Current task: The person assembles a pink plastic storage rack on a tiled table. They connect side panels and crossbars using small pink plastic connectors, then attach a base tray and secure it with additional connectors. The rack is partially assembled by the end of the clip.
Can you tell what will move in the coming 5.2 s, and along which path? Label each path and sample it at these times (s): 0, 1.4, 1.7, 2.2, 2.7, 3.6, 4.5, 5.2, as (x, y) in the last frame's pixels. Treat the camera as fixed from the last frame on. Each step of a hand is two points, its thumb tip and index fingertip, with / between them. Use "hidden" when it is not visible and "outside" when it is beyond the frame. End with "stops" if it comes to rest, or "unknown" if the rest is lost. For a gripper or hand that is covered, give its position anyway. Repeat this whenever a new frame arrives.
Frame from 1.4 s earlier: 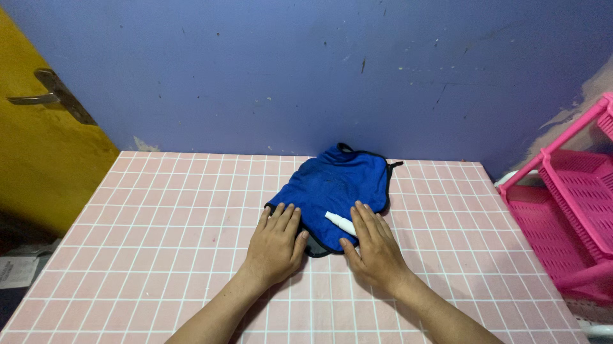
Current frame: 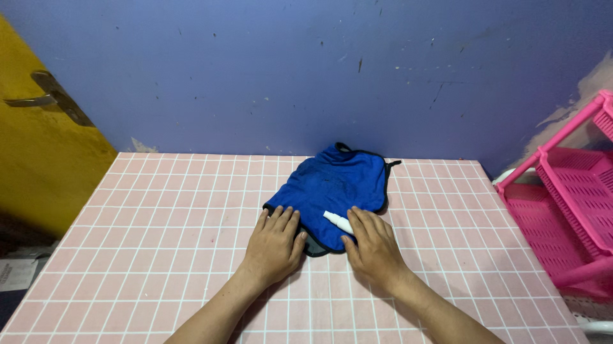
blue cloth with black trim: (333, 191) (333, 191) (335, 191) (341, 189) (332, 190) (342, 206) (325, 230) (330, 231)
small white spray bottle: (340, 223) (343, 223) (356, 212) (412, 206) (442, 212) (450, 220) stops
left hand: (303, 234)/(295, 211) (313, 231)/(310, 208) (332, 230)/(328, 207) (375, 234)/(372, 206) (379, 233)/(371, 212) (362, 218)/(359, 206) (271, 200)/(258, 194) (260, 176)/(255, 193)
right hand: (344, 239)/(350, 211) (350, 243)/(351, 218) (365, 225)/(362, 205) (414, 223)/(416, 208) (434, 223)/(443, 213) (385, 227)/(383, 199) (408, 185)/(401, 178) (404, 170)/(403, 183)

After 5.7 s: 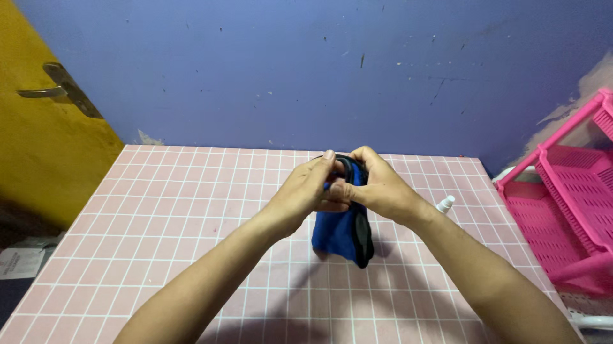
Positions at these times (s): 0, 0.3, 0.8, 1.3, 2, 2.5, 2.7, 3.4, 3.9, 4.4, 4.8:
blue cloth with black trim: (342, 222) (359, 197) (359, 207) (378, 208) (396, 251) (439, 269) (432, 273) stops
small white spray bottle: (444, 204) (444, 204) (444, 204) (444, 204) (444, 204) (444, 204) (439, 205) (497, 258) (502, 271) stops
pink three-tier plastic rack: (570, 196) (570, 196) (570, 196) (570, 196) (570, 196) (570, 196) (570, 196) (570, 196) outside outside outside
left hand: (326, 156)/(342, 175) (334, 195)/(324, 161) (336, 190)/(309, 167) (335, 179)/(332, 169) (370, 249)/(378, 222) (412, 256)/(401, 232) (421, 223)/(409, 204) (473, 234)/(470, 217) (587, 198)/(572, 173) outside outside
right hand: (336, 187)/(345, 170) (371, 176)/(369, 168) (391, 200)/(409, 175) (400, 209)/(393, 189) (419, 256)/(412, 236) (448, 252)/(457, 230) (431, 218)/(439, 195) (484, 268)/(486, 255) (590, 243)/outside (571, 245)/(587, 240) (571, 236)/(592, 226)

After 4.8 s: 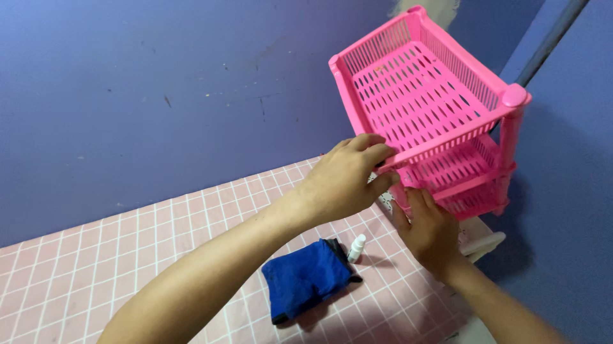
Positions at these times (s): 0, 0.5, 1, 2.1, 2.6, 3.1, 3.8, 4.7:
pink three-tier plastic rack: (431, 129) (273, 154) (95, 233) (147, 239) (104, 253) (60, 276) (60, 277) outside
short pink tube connector: hidden hidden (249, 222) (273, 231) (248, 244) (207, 257) (209, 256) (124, 289)
short pink tube connector: hidden hidden (186, 116) (211, 130) (181, 143) (149, 152) (148, 152) (117, 163)
left hand: (393, 179)/(393, 151) (214, 256)/(215, 230) outside/(56, 327) (86, 228)/(101, 229) (32, 243)/(30, 242) (42, 247)/(48, 240) (42, 268)/(35, 253) outside/(33, 265)
right hand: (395, 204)/(404, 190) (299, 233)/(296, 220) (162, 310)/(144, 288) (161, 342)/(136, 322) (165, 342)/(139, 322) outside outside (51, 336)/(47, 336)

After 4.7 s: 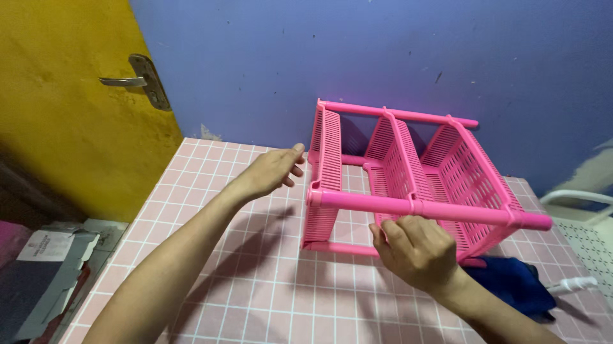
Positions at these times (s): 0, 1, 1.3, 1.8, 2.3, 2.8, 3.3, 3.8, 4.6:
pink three-tier plastic rack: (397, 182) (367, 187) (376, 182) (375, 182) (375, 174) stops
short pink tube connector: (536, 222) (477, 222) (475, 223) (473, 226) (470, 229) (484, 188) (463, 190) (457, 201) (463, 203)
short pink tube connector: (469, 123) (448, 125) stops
left hand: (300, 146)/(301, 164) (289, 171)/(290, 176) (405, 222)/(392, 178) (455, 243)/(465, 205) (462, 240)/(463, 213) (466, 216)/(457, 185) (465, 180)/(458, 170) (456, 162)/(447, 158) (435, 174)/(436, 152)
right hand: (376, 224)/(386, 223) (435, 244)/(470, 212) (457, 232)/(462, 207) (454, 238)/(466, 221) (449, 240)/(470, 221) (476, 188)/(474, 181) (457, 194)/(460, 187) (451, 209)/(453, 201) (491, 177)/(495, 148)

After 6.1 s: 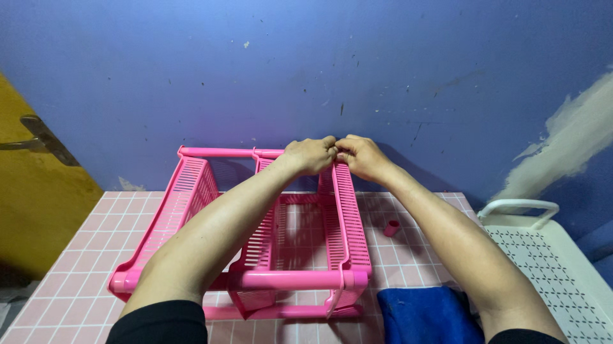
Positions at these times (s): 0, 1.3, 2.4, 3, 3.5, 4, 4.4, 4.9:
short pink tube connector: hidden (341, 156) (411, 221) (410, 231) stops
left hand: (336, 149)/(332, 147) (331, 151)/(328, 147) (373, 225)/(370, 225) (379, 197)/(389, 189) (355, 275)/(332, 256) (309, 294)/(308, 267) (251, 321)/(232, 297) (244, 273)/(243, 274)
right hand: (336, 155)/(335, 150) (349, 157)/(336, 148) (407, 227)/(403, 218) (402, 233)/(400, 207) (387, 277)/(372, 233) (355, 292)/(362, 239) (340, 310)/(364, 264) (354, 275)/(372, 235)

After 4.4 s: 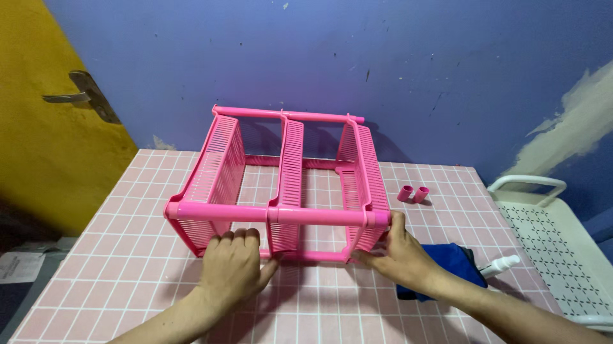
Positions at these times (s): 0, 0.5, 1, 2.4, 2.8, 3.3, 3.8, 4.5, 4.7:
pink three-tier plastic rack: (285, 186) (283, 182) (279, 142) (272, 150) stops
left hand: (273, 260)/(257, 239) (272, 209)/(270, 212) (268, 94)/(258, 122) (377, 157)/(362, 145) (381, 163)/(367, 146) (374, 161)/(367, 146) (372, 164)/(369, 141) (368, 170)/(369, 150) (372, 171)/(370, 152)
right hand: (355, 254)/(379, 219) (372, 217)/(389, 187) (395, 150)/(405, 115) (382, 164)/(381, 134) (384, 162)/(382, 138) (384, 165)/(372, 131) (386, 166)/(371, 133) (379, 168)/(395, 152) (385, 171)/(398, 155)

